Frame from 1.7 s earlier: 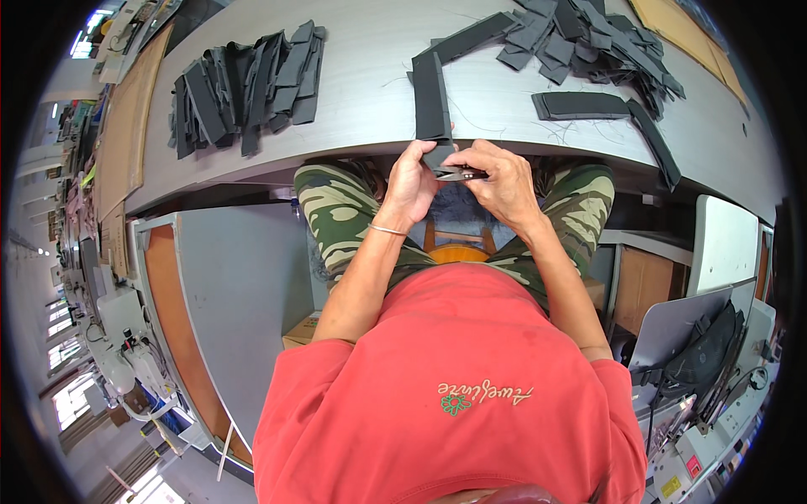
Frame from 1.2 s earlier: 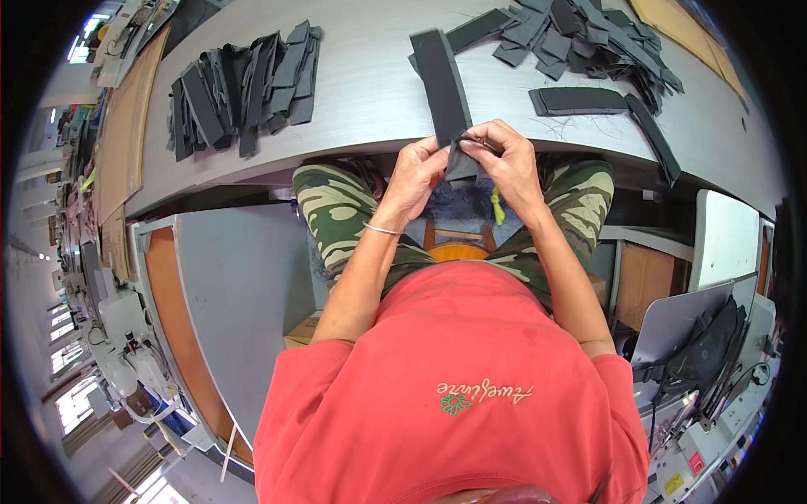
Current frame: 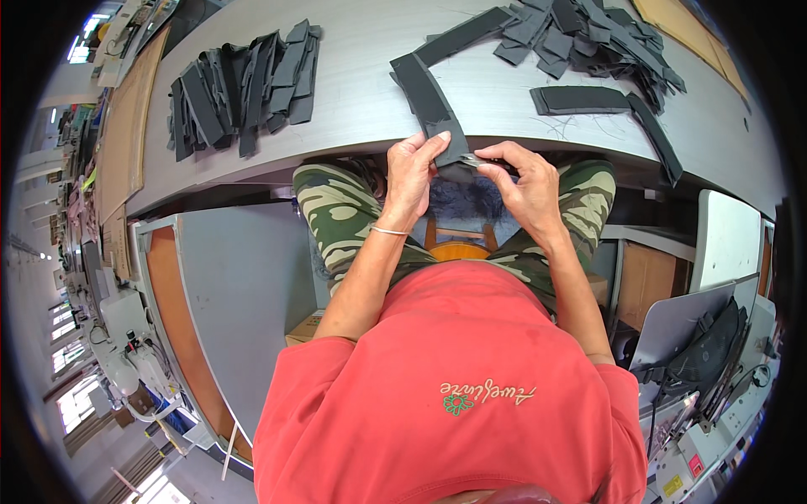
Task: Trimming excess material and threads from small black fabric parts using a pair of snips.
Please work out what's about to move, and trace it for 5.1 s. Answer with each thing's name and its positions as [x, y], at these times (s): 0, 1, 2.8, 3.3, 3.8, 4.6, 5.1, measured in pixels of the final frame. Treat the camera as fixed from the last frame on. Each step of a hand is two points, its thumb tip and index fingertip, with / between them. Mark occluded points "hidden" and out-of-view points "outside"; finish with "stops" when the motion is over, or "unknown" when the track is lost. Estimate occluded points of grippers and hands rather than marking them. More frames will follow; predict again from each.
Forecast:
thread snips with yellow-green cord: [485, 161] [502, 154] [496, 142] [504, 149] [509, 145] [552, 150] [457, 232]
black fabric strip with grey flaps: [431, 111] [439, 125] [439, 213] [435, 207] [442, 207] [482, 136] [457, 123]
left hand: [444, 131]/[450, 135] [445, 132]/[452, 125] [472, 162]/[482, 160] [458, 144]/[468, 146] [459, 150]/[471, 146] [457, 143]/[459, 121] [464, 136]/[453, 139]
right hand: [482, 167]/[482, 156] [489, 160]/[493, 144] [503, 145]/[489, 138] [512, 155]/[500, 137] [515, 145]/[504, 132] [521, 151]/[512, 162] [469, 218]/[464, 215]

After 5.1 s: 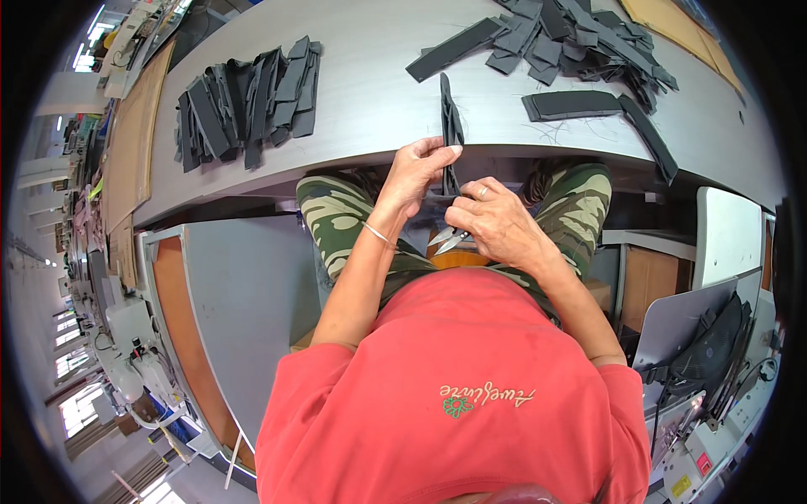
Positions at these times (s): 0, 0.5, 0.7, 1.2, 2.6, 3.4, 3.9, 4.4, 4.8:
thread snips with yellow-green cord: [454, 238] [458, 212] [493, 182] [488, 169] [451, 147] [464, 163] [474, 131] [500, 119] [498, 140]
black fabric strip with grey flaps: [450, 132] [425, 136] [407, 134] [422, 143] [414, 139] [422, 130] [467, 174] [455, 187] [445, 171]
left hand: [458, 145]/[448, 148] [429, 146]/[430, 143] [432, 156]/[433, 131] [456, 177]/[446, 141] [448, 172]/[441, 140] [438, 149]/[436, 126] [456, 154]/[446, 145] [455, 176]/[464, 124] [439, 175]/[462, 140]
right hand: [465, 224]/[459, 221] [477, 213]/[466, 208] [475, 195]/[471, 179] [487, 172]/[483, 160] [466, 155]/[459, 145] [470, 161]/[461, 156] [486, 139]/[478, 125] [510, 123]/[501, 105] [492, 151]/[488, 123]

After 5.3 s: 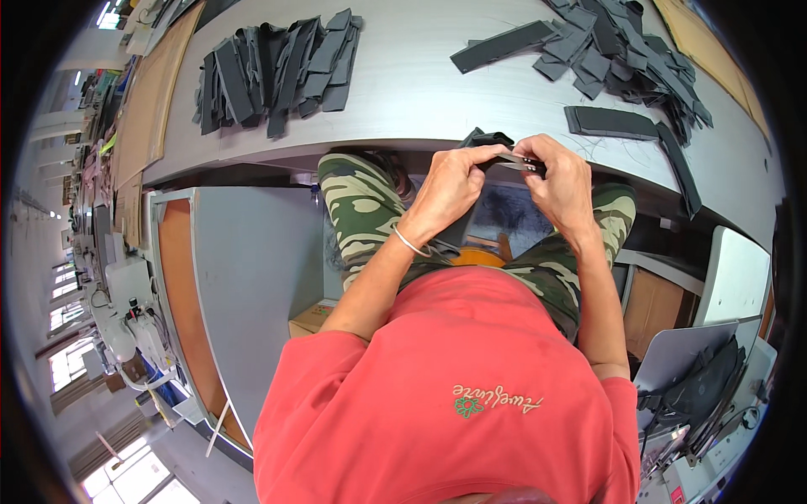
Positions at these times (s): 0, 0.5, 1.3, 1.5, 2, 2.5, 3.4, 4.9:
thread snips with yellow-green cord: [523, 163] [555, 149] [508, 176] [496, 205] [512, 176] [513, 171] [525, 149] [569, 140]
black fabric strip with grey flaps: [469, 183] [464, 159] [471, 157] [471, 159] [471, 163] [477, 160] [480, 171] [513, 175]
left hand: [474, 171]/[500, 149] [456, 154]/[482, 148] [466, 148]/[485, 143] [466, 149]/[485, 148] [468, 153]/[486, 153] [490, 161]/[476, 110] [482, 165]/[488, 147] [507, 177]/[507, 175]
right hand: [525, 170]/[518, 153] [534, 152]/[527, 152] [512, 179]/[508, 167] [508, 202]/[500, 193] [510, 182]/[505, 169] [514, 176]/[508, 165] [528, 158]/[525, 145] [541, 137]/[537, 141]

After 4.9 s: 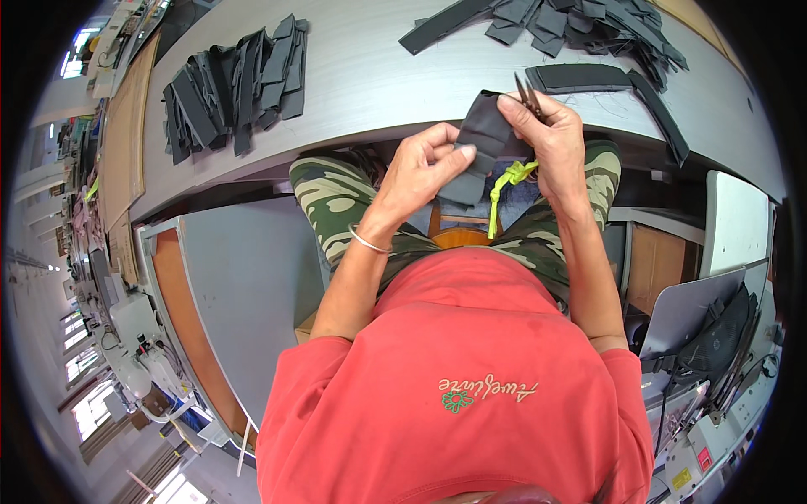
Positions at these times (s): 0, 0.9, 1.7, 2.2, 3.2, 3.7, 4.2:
thread snips with yellow-green cord: [530, 101] [508, 133] [490, 141] [483, 140] [485, 162] [473, 162] [486, 185]
black fabric strip with grey flaps: [477, 149] [452, 158] [461, 163] [462, 165] [445, 130] [457, 132] [450, 136]
left hand: [471, 151]/[472, 149] [446, 129]/[453, 145] [456, 147]/[453, 161] [458, 152]/[458, 165] [452, 151]/[444, 143] [460, 160]/[454, 148] [444, 136]/[419, 118]
right hand: [499, 104]/[496, 109] [513, 137]/[506, 119] [505, 140]/[492, 129] [495, 141]/[486, 132] [493, 168]/[486, 156] [485, 167]/[475, 155] [486, 188]/[468, 171]

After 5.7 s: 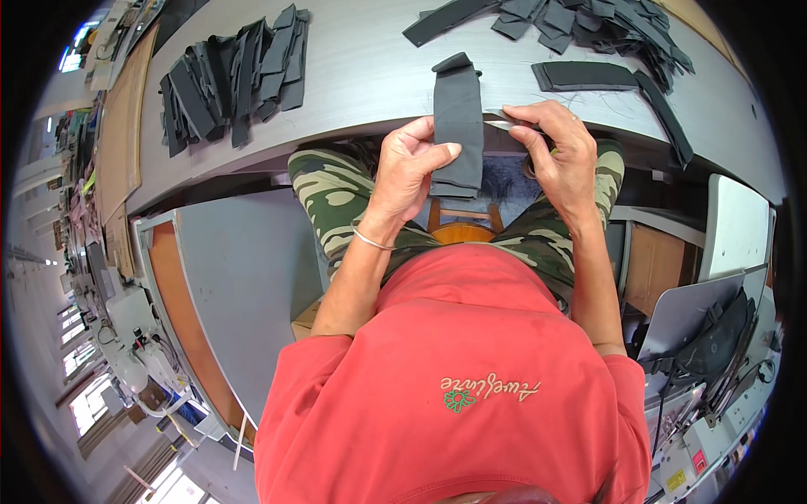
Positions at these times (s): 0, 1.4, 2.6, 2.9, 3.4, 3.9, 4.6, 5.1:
thread snips with yellow-green cord: [507, 121] [510, 121] [516, 108] [508, 109] [500, 105] [498, 108] [496, 108] [525, 101]
black fabric strip with grey flaps: [458, 129] [458, 90] [475, 89] [472, 88] [471, 88] [473, 91] stops
left hand: [455, 148]/[460, 121] [480, 142]/[467, 107] [476, 85]/[457, 65] [471, 84]/[452, 64] [472, 83]/[455, 63] [476, 86]/[460, 63] [481, 86]/[466, 63] [471, 81]/[458, 63]
right hand: [514, 128]/[511, 112] [485, 128]/[492, 99] [521, 110]/[518, 100] [513, 111]/[512, 106] [507, 104]/[502, 99] [505, 106]/[499, 104] [503, 109]/[494, 104] [518, 104]/[513, 92]

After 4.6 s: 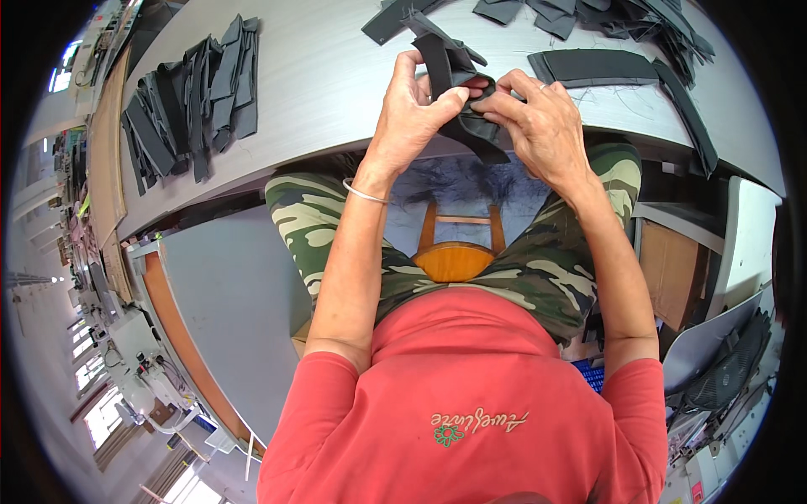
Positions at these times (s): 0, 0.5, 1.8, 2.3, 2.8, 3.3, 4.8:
thread snips with yellow-green cord: [487, 112] [523, 103] [534, 128] [635, 106] [608, 48] [689, 132] [539, 26]
black fabric strip with grey edge: [594, 67] [594, 67] [594, 67] [586, 58] [580, 63] [558, 65] [473, 98]
narrow black fabric strip: [688, 117] [688, 117] [688, 117] [688, 117] [688, 117] [675, 116] [554, 14]
left hand: [464, 88]/[444, 58] [450, 82]/[435, 59] [461, 7]/outside [544, 72]/[562, 34] [543, 79]/[564, 43] [525, 90]/[532, 45] [473, 122]/[458, 76]
right hand: [495, 113]/[484, 108] [514, 107]/[507, 92] [518, 130]/[530, 100] [637, 110]/[633, 96] [608, 42]/[595, 45] [674, 128]/[691, 120] [535, 29]/[527, 17]

